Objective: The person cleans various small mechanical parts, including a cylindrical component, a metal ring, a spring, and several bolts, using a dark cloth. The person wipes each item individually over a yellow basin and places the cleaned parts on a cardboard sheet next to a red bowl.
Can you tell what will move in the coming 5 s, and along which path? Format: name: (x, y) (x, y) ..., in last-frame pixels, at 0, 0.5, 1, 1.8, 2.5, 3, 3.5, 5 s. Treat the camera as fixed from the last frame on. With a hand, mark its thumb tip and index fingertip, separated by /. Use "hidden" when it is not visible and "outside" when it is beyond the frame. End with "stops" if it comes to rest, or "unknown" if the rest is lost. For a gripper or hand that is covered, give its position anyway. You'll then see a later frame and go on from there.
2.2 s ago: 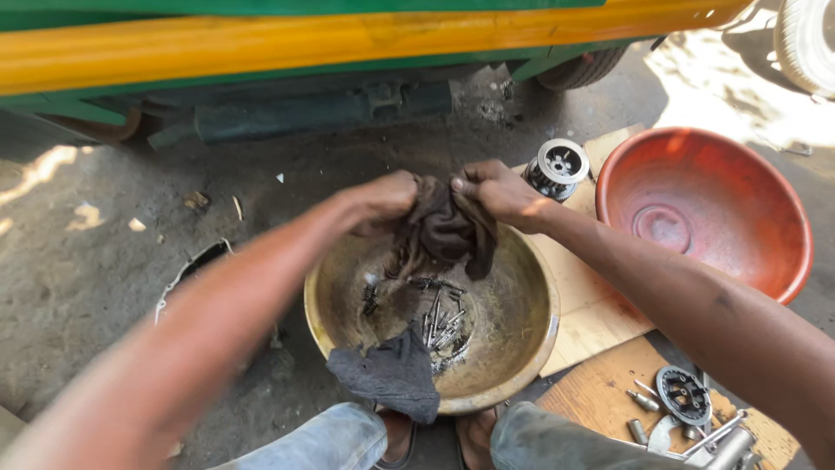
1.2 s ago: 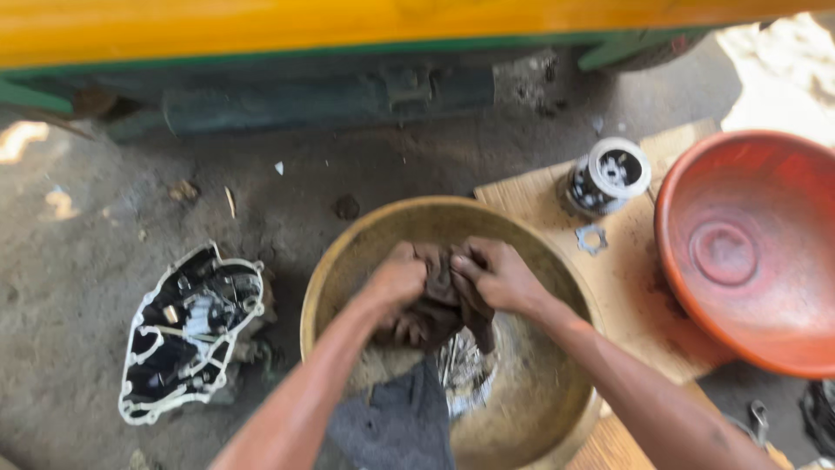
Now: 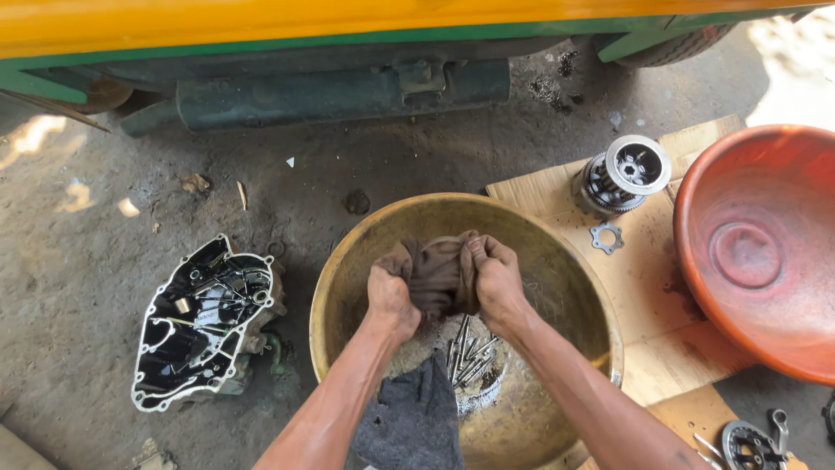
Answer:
dark brown cloth: (437, 274) (439, 281) (433, 270) (437, 304) (407, 269) (420, 279) (416, 271) (416, 281)
thin metal ring: hidden (451, 262) (443, 250) (432, 248) (422, 247) (459, 226) (470, 251) (613, 248)
left hand: (409, 268)/(417, 255) (411, 282)/(420, 262) (391, 253)/(415, 238) (444, 262)/(455, 268) (367, 234)/(385, 227) (446, 268)/(458, 258) (403, 262)/(402, 237) (421, 281)/(429, 270)
right hand: (469, 234)/(459, 245) (482, 248)/(463, 245) (483, 252)/(470, 248) (461, 255)/(464, 273) (489, 238)/(472, 228) (483, 230)/(474, 240) (497, 246)/(489, 251) (471, 270)/(479, 255)

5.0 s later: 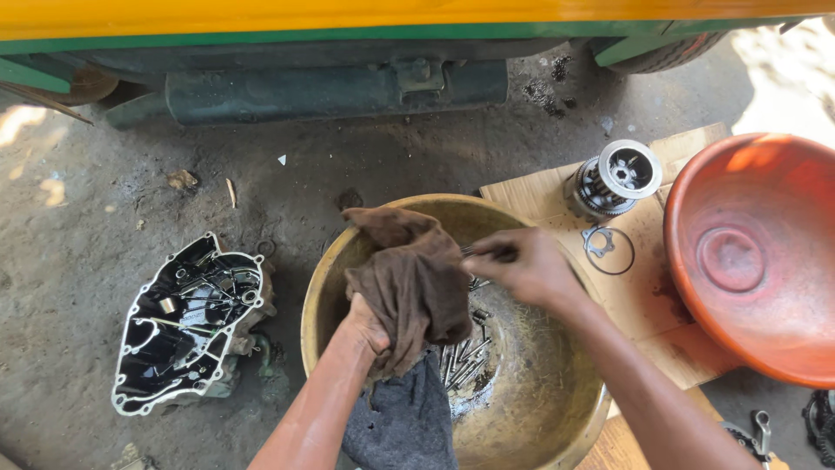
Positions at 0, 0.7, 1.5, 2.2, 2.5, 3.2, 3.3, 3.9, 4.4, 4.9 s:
dark brown cloth: (411, 281) (432, 282) (414, 290) (421, 291) (426, 294) (431, 289) (431, 290) (422, 277) (424, 296) (425, 299)
left hand: (416, 281)/(424, 270) (424, 293)/(435, 286) (422, 282)/(432, 276) (430, 271)/(438, 266) (430, 275)/(440, 271) (429, 266)/(440, 264) (430, 266)/(441, 263) (408, 256)/(421, 254) (415, 258)/(430, 258) (421, 263)/(431, 265)
right hand: (467, 270)/(476, 256) (485, 242)/(480, 247) (445, 281)/(450, 277) (435, 271)/(435, 250) (454, 261)/(448, 254) (463, 246)/(449, 248) (454, 254)/(444, 247) (465, 228)/(449, 234) (436, 278)/(443, 278) (429, 283)/(431, 260)

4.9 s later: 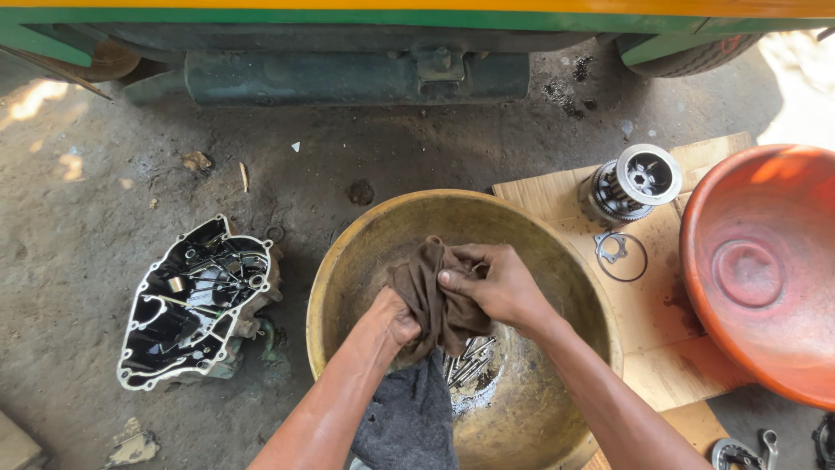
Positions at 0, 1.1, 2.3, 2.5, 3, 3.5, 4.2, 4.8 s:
dark brown cloth: (434, 296) (418, 278) (423, 271) (414, 270) (424, 291) (400, 289) (414, 278) (439, 250)
small coil spring: hidden (479, 246) hidden hidden hidden (514, 287) (493, 293) (503, 296)
left hand: (432, 260)/(442, 263) (408, 252)/(422, 255) (431, 256)/(444, 263) (437, 237)/(451, 246) (464, 295)/(475, 315) (431, 246)/(451, 262) (404, 241)/(425, 244) (419, 234)/(441, 241)
right hand: (441, 280)/(443, 257) (478, 265)/(476, 241) (484, 260)/(487, 296) (488, 279)/(490, 273) (496, 284)/(507, 337) (522, 297)/(506, 281) (496, 310)/(497, 279) (507, 291)/(514, 289)

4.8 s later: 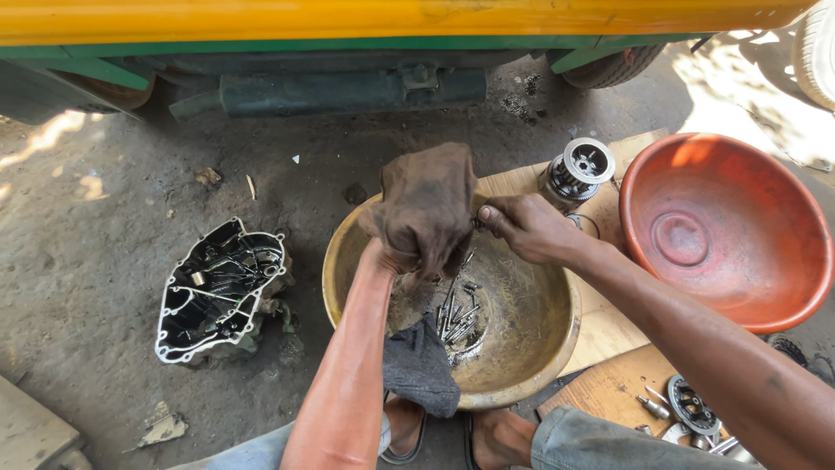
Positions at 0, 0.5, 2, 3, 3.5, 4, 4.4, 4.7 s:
dark brown cloth: (427, 209) (421, 215) (455, 255) (474, 256) (475, 251) (470, 257) stops
small coil spring: (476, 222) (477, 222) hidden hidden (434, 199) (451, 202) (448, 199) (454, 202)
left hand: (411, 198)/(427, 202) (413, 191)/(430, 196) (451, 231)/(458, 244) (457, 209)/(457, 197) (417, 196)/(430, 200) (436, 198)/(444, 199) (436, 198)/(445, 200) (443, 200)/(450, 200)
right hand: (478, 212)/(484, 221) (478, 198)/(489, 230) (498, 175)/(501, 168) (465, 205)/(465, 214) (468, 210)/(467, 203) (469, 201)/(464, 191) stops

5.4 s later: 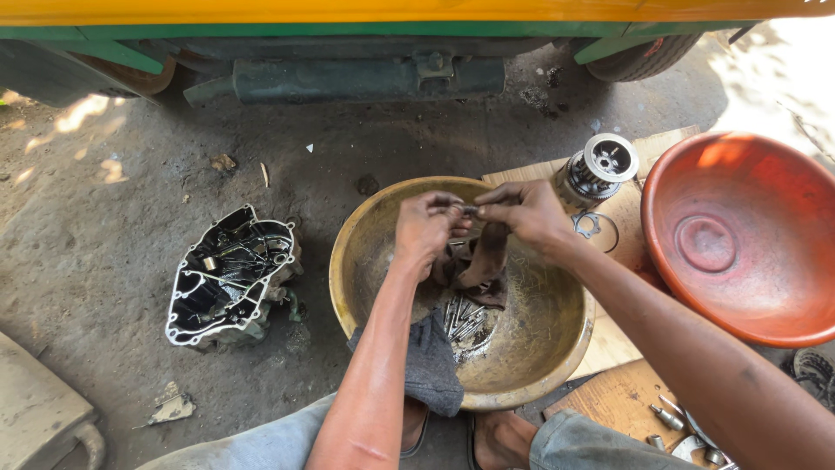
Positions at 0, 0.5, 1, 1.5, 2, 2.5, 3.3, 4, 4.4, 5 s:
left hand: (458, 209)/(463, 205) (455, 207)/(459, 203) (454, 202)/(458, 200) (457, 206)/(460, 204) (457, 214)/(460, 206) (458, 214)/(461, 207) (456, 204)/(459, 199) (460, 206)/(462, 191) (472, 201)/(463, 181) (476, 201)/(466, 191)
right hand: (486, 213)/(481, 204) (477, 216)/(473, 204) (475, 213)/(471, 203) (479, 211)/(476, 207) (485, 213)/(480, 208) (484, 210)/(479, 203) (476, 204)/(474, 208) (482, 200)/(477, 197) (488, 194)/(477, 196) (488, 192)/(480, 185)

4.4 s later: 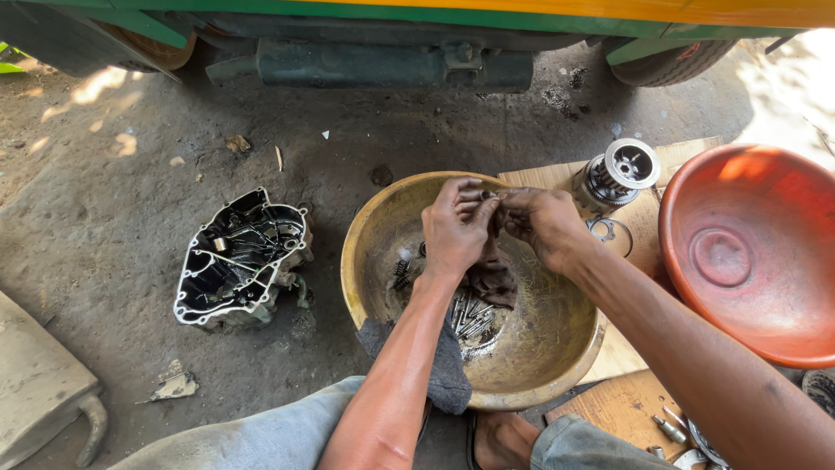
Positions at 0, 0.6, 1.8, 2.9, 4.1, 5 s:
left hand: (493, 203)/(485, 182) (498, 204)/(487, 192) (481, 191)/(480, 188) (479, 198)/(476, 181) stops
right hand: (509, 197)/(498, 198) (510, 195)/(502, 187) (499, 211)/(499, 202) (504, 190)/(502, 204) (504, 206)/(505, 211) (501, 204)/(492, 220)

